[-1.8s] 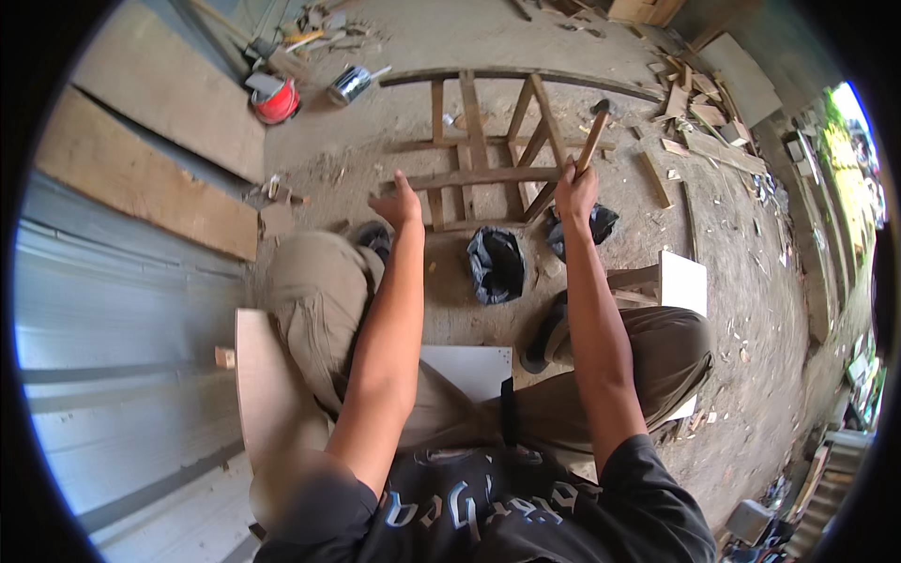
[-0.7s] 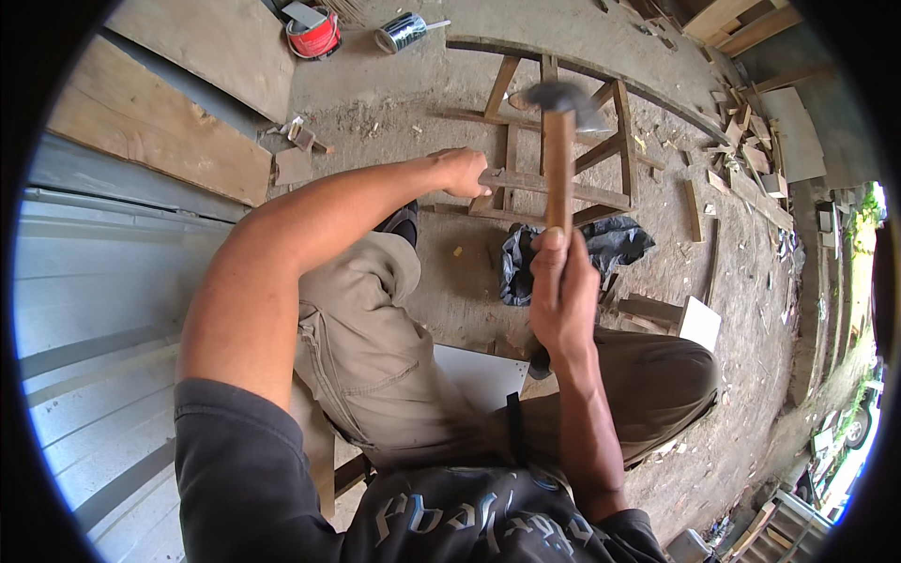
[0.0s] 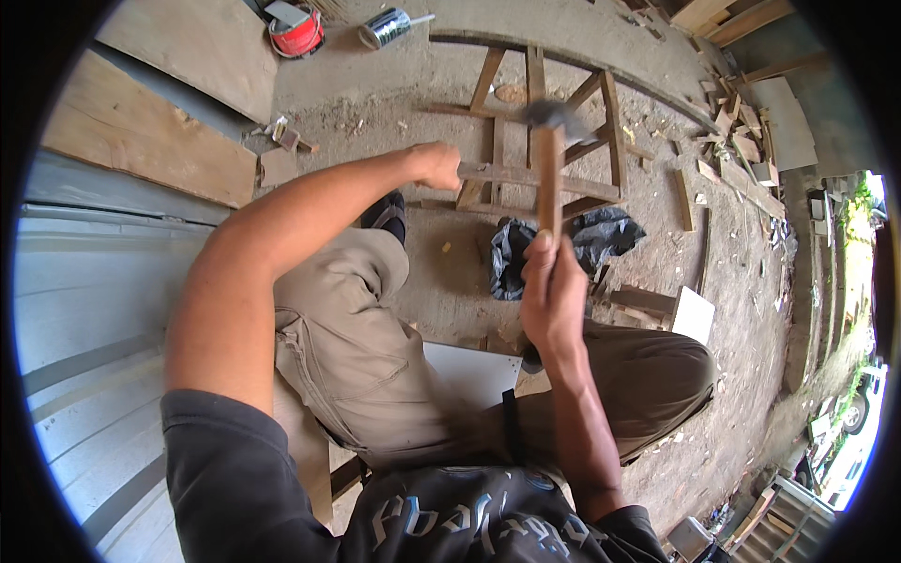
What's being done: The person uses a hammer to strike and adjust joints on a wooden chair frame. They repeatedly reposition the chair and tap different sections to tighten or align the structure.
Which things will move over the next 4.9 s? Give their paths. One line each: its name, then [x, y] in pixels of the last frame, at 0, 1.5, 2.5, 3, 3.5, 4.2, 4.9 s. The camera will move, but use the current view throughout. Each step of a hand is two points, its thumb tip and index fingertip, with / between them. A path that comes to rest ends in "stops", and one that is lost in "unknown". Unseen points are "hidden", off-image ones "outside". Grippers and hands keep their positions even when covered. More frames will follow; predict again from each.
claw hammer with wooden handle: [549, 180] [549, 166] [516, 215] [562, 178] [536, 194] [530, 195] [583, 156]
right hand: [541, 237]/[536, 254] [531, 223]/[533, 242] [515, 255]/[525, 272] [546, 238]/[540, 254] [529, 241]/[530, 259] [522, 243]/[525, 264] [555, 222]/[543, 237]

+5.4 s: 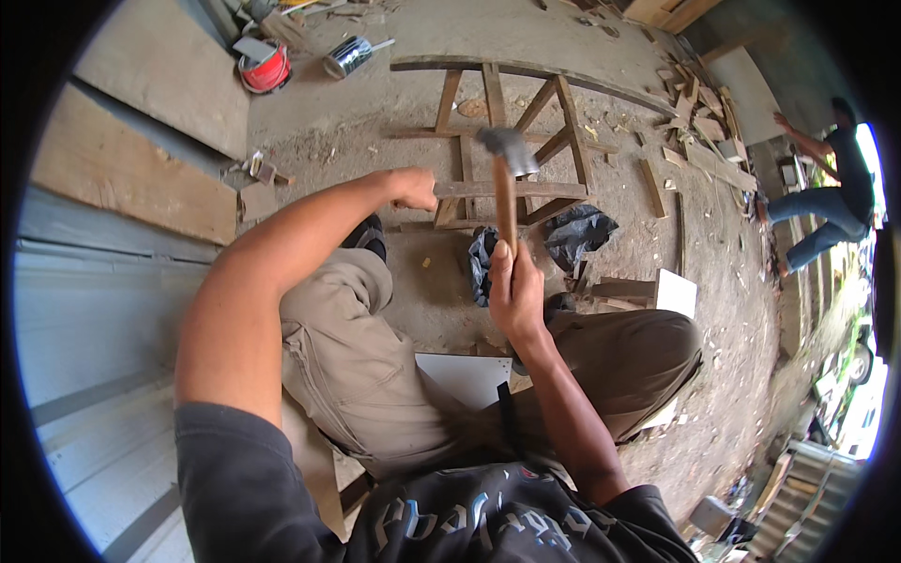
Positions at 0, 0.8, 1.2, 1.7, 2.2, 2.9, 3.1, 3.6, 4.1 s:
wooden chair frame: [507, 145] [513, 151] [515, 157] [540, 99] [601, 83] [446, 90] [429, 97] [424, 124] [446, 146]
claw hammer with wooden handle: [505, 197] [545, 252] [513, 294] stops
left hand: [432, 206]/[410, 201] [487, 194]/[463, 175] [478, 128]/[456, 107] [390, 61]/[380, 77] [413, 70]/[404, 82] [409, 181]/[420, 194] [416, 190]/[439, 195] [397, 200]/[409, 210] [403, 179]/[422, 169]
right hand: [501, 244]/[500, 260] [527, 261]/[525, 273] [523, 271]/[537, 274] [652, 218]/[596, 168] [754, 192]/[657, 119] [498, 159]/[499, 128] [498, 157]/[491, 129] [500, 180]/[493, 158] [524, 218]/[515, 193]

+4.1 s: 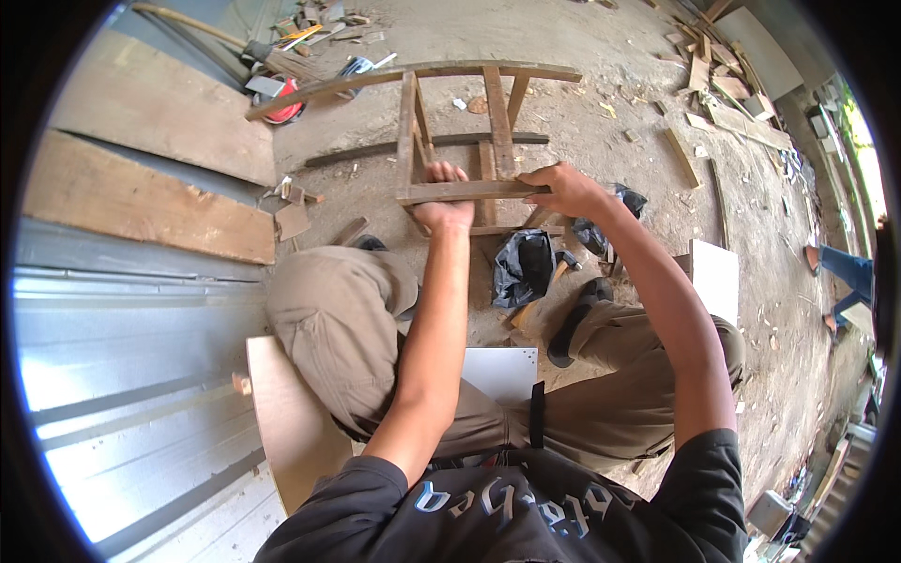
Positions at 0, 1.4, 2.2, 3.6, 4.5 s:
wooden chair frame: [443, 145] [462, 142] [483, 142] [472, 133] [475, 133]
left hand: [412, 183]/[426, 171] [476, 177]/[462, 190] [491, 171]/[481, 184] stops
right hand: [531, 202]/[518, 179] [554, 175]/[558, 189] [506, 271]/[506, 263] [500, 279]/[498, 263] [508, 270]/[509, 274]

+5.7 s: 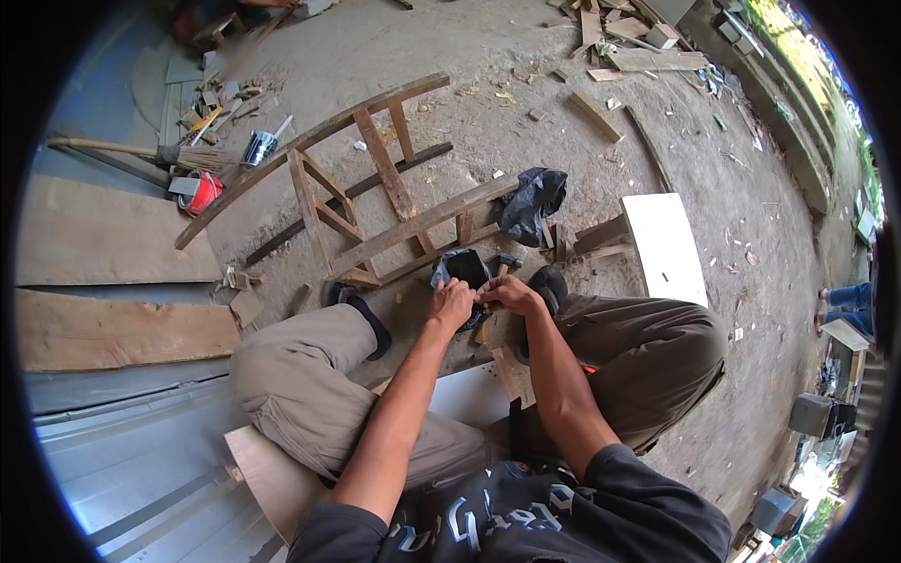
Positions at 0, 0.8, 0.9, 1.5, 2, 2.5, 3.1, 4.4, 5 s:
claw hammer with wooden handle: [497, 281] [497, 279] [504, 275] [518, 263] [519, 267] [496, 193] [490, 209] [548, 202] [540, 202]
small metal nail: [474, 293] [407, 203] [386, 215] [413, 196] [445, 191] [435, 190] [441, 186] [450, 195] [449, 196]
left hand: [471, 297]/[468, 300] [414, 209]/[412, 202] [387, 213]/[386, 206] [416, 197]/[415, 193] [449, 191]/[447, 187] [436, 187]/[435, 185] [441, 188]/[439, 184] [454, 197]/[450, 194] [453, 195]/[447, 191]
right hand: [479, 296]/[477, 296] [482, 287]/[498, 290] [492, 282]/[509, 286] [508, 270]/[518, 278] [509, 271]/[521, 280] [500, 215]/[513, 220] [498, 225]/[516, 228] [540, 203]/[542, 229] [531, 211]/[536, 229]

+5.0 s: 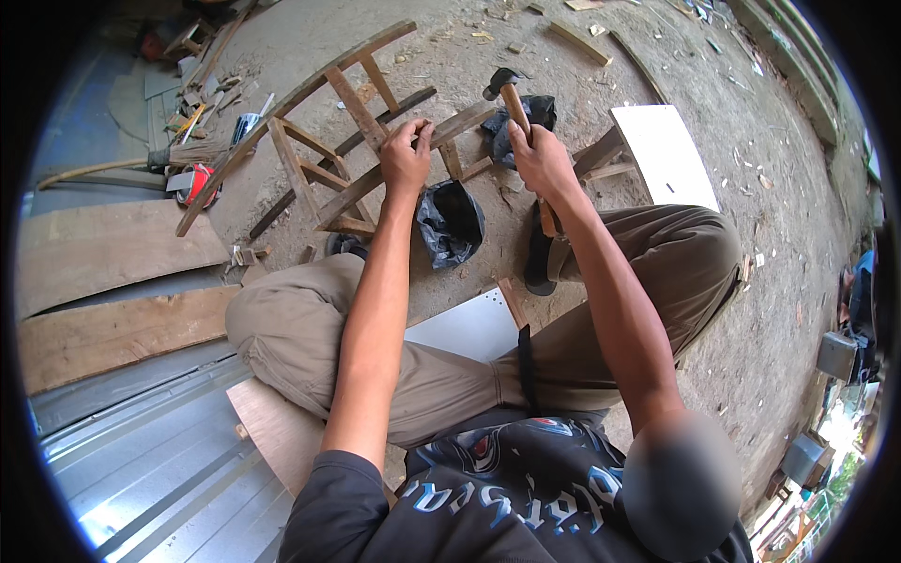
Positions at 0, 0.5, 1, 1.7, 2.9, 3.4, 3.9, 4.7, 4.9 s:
claw hammer with wooden handle: [518, 115] [458, 123] [460, 121] [465, 121] [458, 108] [471, 127] [475, 102] [481, 156] [483, 74]
left hand: [431, 125]/[426, 122] [436, 126]/[431, 124] [438, 125]/[434, 125] [439, 125]/[432, 124] [442, 128]/[435, 125] [446, 131]/[439, 128] [424, 163]/[417, 147] [415, 157]/[419, 151] [415, 158]/[419, 150]
right hand: [511, 126]/[522, 146] [468, 149]/[487, 151] [472, 148]/[491, 149] [477, 146]/[497, 149] [465, 138]/[488, 143] [480, 150]/[498, 146] [486, 144]/[482, 146] [493, 191]/[504, 203] [477, 151]/[472, 140]

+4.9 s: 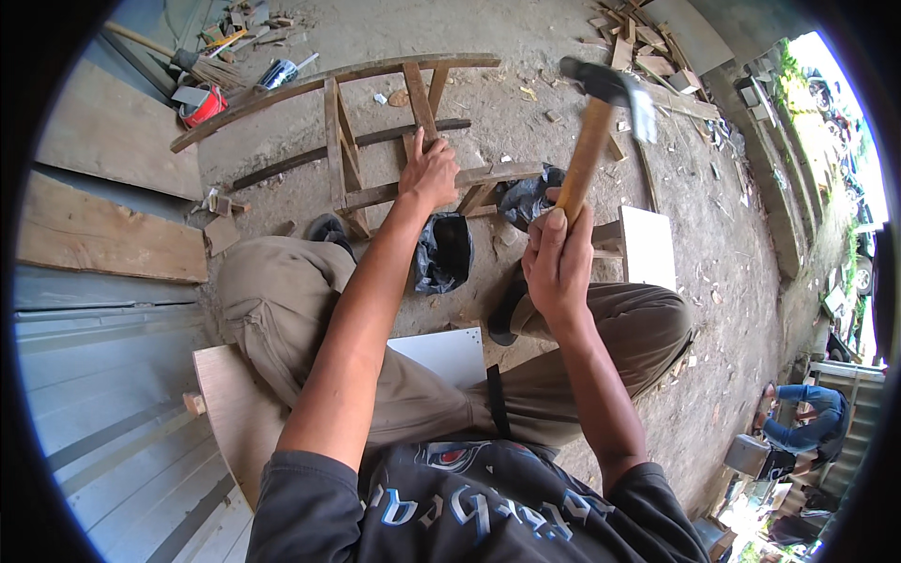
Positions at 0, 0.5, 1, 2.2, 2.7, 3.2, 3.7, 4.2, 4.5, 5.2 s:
claw hammer with wooden handle: [587, 155] [521, 191] [537, 179] [532, 166] [522, 187] [531, 181] [527, 189] [540, 156] [530, 190] [534, 165]
left hand: [447, 182]/[451, 175] [450, 184]/[451, 175] [489, 180]/[490, 165] [487, 180]/[489, 169] [490, 179]/[492, 168] [489, 180]/[491, 168] [492, 178]/[494, 167] [468, 194]/[450, 174] stops
right hand: [557, 213]/[547, 199] [520, 240]/[524, 244] [535, 215]/[536, 229] [525, 219]/[532, 215] [524, 231]/[535, 234] [530, 225]/[535, 236] [528, 227]/[536, 241] [534, 209]/[540, 218] [532, 236]/[536, 250] [532, 217]/[532, 230]

